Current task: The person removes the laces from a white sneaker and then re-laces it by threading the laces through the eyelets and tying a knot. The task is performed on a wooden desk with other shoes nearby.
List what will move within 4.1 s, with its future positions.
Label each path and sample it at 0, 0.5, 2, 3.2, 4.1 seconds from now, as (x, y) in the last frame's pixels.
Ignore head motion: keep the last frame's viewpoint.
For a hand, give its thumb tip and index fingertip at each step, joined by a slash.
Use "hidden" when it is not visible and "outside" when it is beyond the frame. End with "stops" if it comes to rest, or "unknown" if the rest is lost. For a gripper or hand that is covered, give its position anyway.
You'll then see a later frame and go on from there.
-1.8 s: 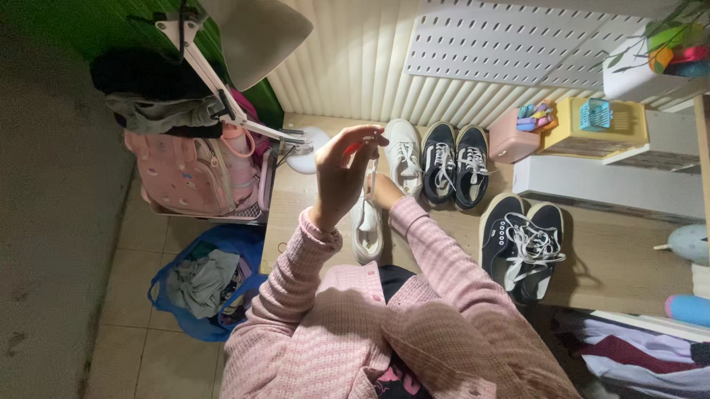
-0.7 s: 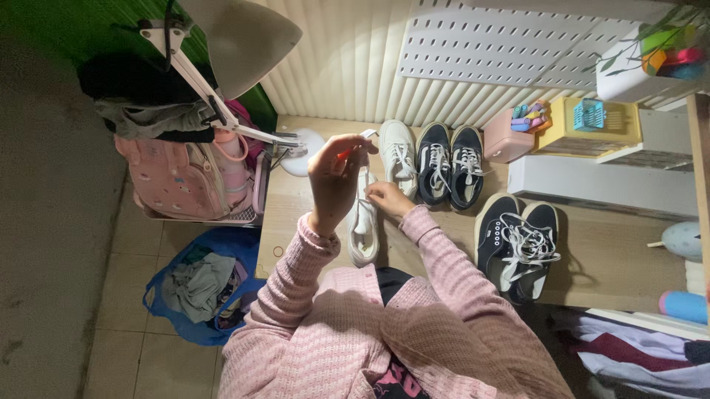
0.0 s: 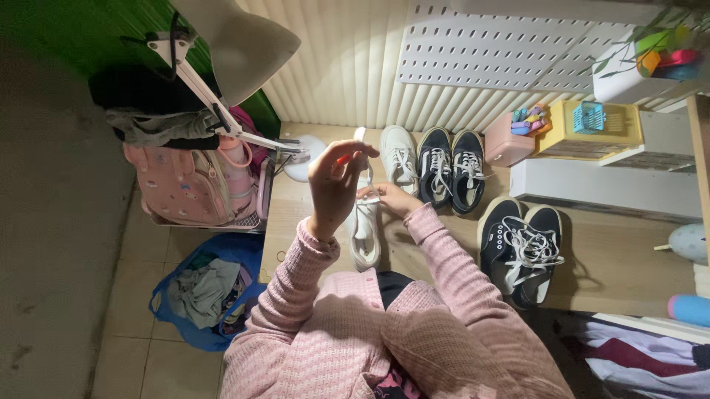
white shoelace: (366, 191) (370, 180) (395, 205) (395, 222) (388, 218)
left hand: (362, 155)/(364, 145) (369, 138)/(374, 132) (358, 235)/(345, 211) (365, 229)/(371, 220) (372, 206)/(376, 199)
right hand: (367, 198)/(359, 197) (370, 163)/(371, 158) (428, 211)/(428, 211) (414, 206)/(409, 208) (406, 212)/(398, 208)

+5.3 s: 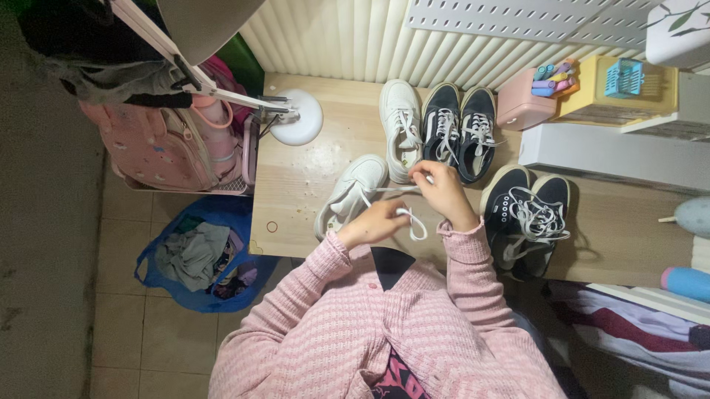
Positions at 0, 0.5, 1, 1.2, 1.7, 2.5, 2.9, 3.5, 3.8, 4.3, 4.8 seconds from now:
white shoelace: (397, 199) (372, 203) (366, 206) (365, 206) (344, 191) (366, 183) (368, 193) (367, 192) (356, 182) (363, 199) (382, 210)
left hand: (403, 220)/(399, 220) (344, 197)/(341, 184) (343, 199)/(342, 186) (344, 199)/(341, 188) (351, 193)/(345, 183) (348, 200)/(349, 187) (346, 199)/(349, 187) (353, 192)/(345, 181) (346, 167)/(343, 165) (357, 202)/(341, 183) (347, 195)/(349, 174)
right hand: (414, 173)/(410, 172) (365, 178)/(360, 173) (351, 181)/(351, 180) (353, 184)/(351, 185) (349, 183)/(341, 178) (353, 189)/(356, 188) (379, 198)/(378, 198) (375, 202)/(378, 194) (359, 192)/(360, 188) (375, 209)/(377, 208) (400, 216)/(397, 222)

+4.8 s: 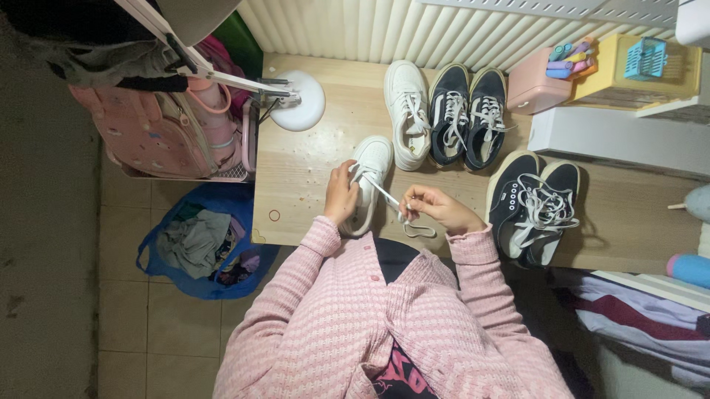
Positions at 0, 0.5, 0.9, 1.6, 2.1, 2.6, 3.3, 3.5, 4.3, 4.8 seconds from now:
white shoelace: (389, 198) (389, 200) (395, 191) (401, 182) (393, 184) (378, 189) stops
left hand: (353, 182)/(355, 161) (371, 194)/(375, 178) (372, 196)/(374, 184) (375, 191)/(369, 190) (372, 195)/(371, 192) (371, 186)/(377, 182) stops
right hand: (408, 204)/(405, 210) (391, 190)/(392, 184) (404, 183)/(403, 181) (416, 173)/(415, 168) (405, 188)/(395, 184) (382, 187)/(382, 181) (391, 189)/(389, 182) (397, 188)/(390, 187) (388, 182)/(390, 181) (387, 182)/(389, 184)

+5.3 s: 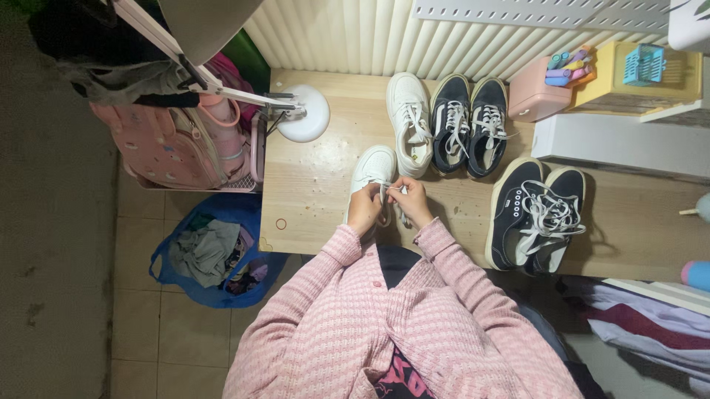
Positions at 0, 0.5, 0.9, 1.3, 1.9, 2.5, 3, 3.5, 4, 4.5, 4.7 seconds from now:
white shoelace: (386, 192) (386, 192) (380, 192) (383, 188) (384, 187) (367, 183) (359, 198) (359, 197) (368, 180) (366, 186) (363, 189)
left hand: (377, 196)/(381, 189) (377, 195)/(382, 188) (376, 197)/(377, 188) (377, 191)/(376, 190) (380, 187)/(378, 189) (316, 159)/(326, 167) (290, 187)/(295, 199) (286, 181)/(294, 194) (333, 156)/(339, 161) (356, 177)/(357, 178) (361, 195)/(351, 184)
right hand: (389, 190)/(392, 192) (389, 188)/(394, 191) (385, 189)/(386, 186) (381, 192)/(386, 186) (386, 188)/(388, 185) (379, 194)/(386, 180) (379, 192)/(393, 179) (375, 194)/(380, 183) (389, 173)/(388, 174) (366, 180)/(363, 175) (367, 177)/(366, 175)

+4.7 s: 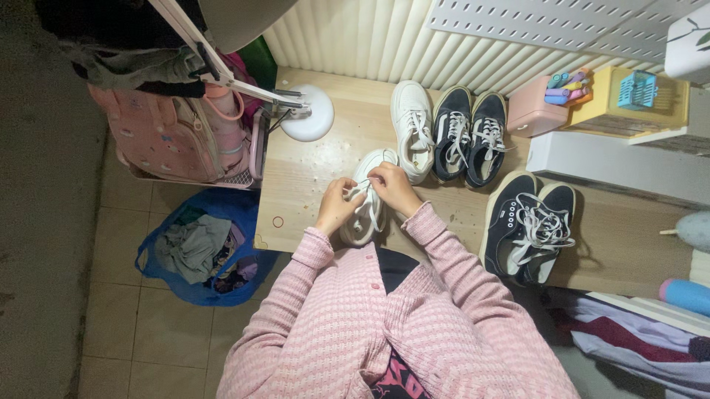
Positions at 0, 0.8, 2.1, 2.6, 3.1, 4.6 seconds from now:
white shoelace: (366, 191) (366, 202) (367, 192) (370, 194) (394, 192) (365, 199)
left hand: (363, 196)/(353, 185) (355, 211)/(355, 191) (362, 204)/(359, 197) (359, 204)/(357, 196) (358, 204)/(356, 198) (372, 177)/(373, 185)
right hand: (371, 179)/(369, 177) (359, 187)/(363, 185) (366, 202)/(370, 196) (372, 204)/(375, 202) (453, 189)/(446, 193) (377, 231)/(380, 230)

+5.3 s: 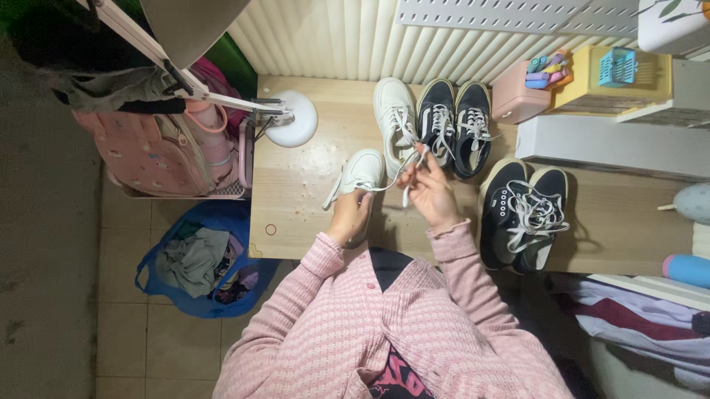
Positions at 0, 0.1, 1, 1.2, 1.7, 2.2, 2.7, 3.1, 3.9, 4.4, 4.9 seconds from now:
white shoelace: (388, 184) (387, 190) (375, 191) (373, 191) (371, 189) (371, 189) (362, 189) (353, 190) (342, 190) (339, 187) (360, 186)
left hand: (370, 193)/(368, 194) (374, 195)/(375, 201) (360, 205)/(364, 200) (360, 204)/(367, 197) (362, 202)/(366, 195) (365, 199)/(364, 198) (348, 185)/(349, 186) (317, 164)/(320, 168) (280, 160)/(284, 168) (314, 154)/(318, 152) (343, 171)/(342, 166)
right hand: (417, 169)/(416, 143) (401, 176)/(402, 149) (380, 195)/(382, 193) (377, 197)/(376, 192) (378, 193)/(378, 194) (370, 195)/(373, 193) (368, 198)/(373, 195) (369, 201)/(381, 197) (371, 196)/(373, 196) (355, 207)/(352, 176) (369, 165)/(363, 163)

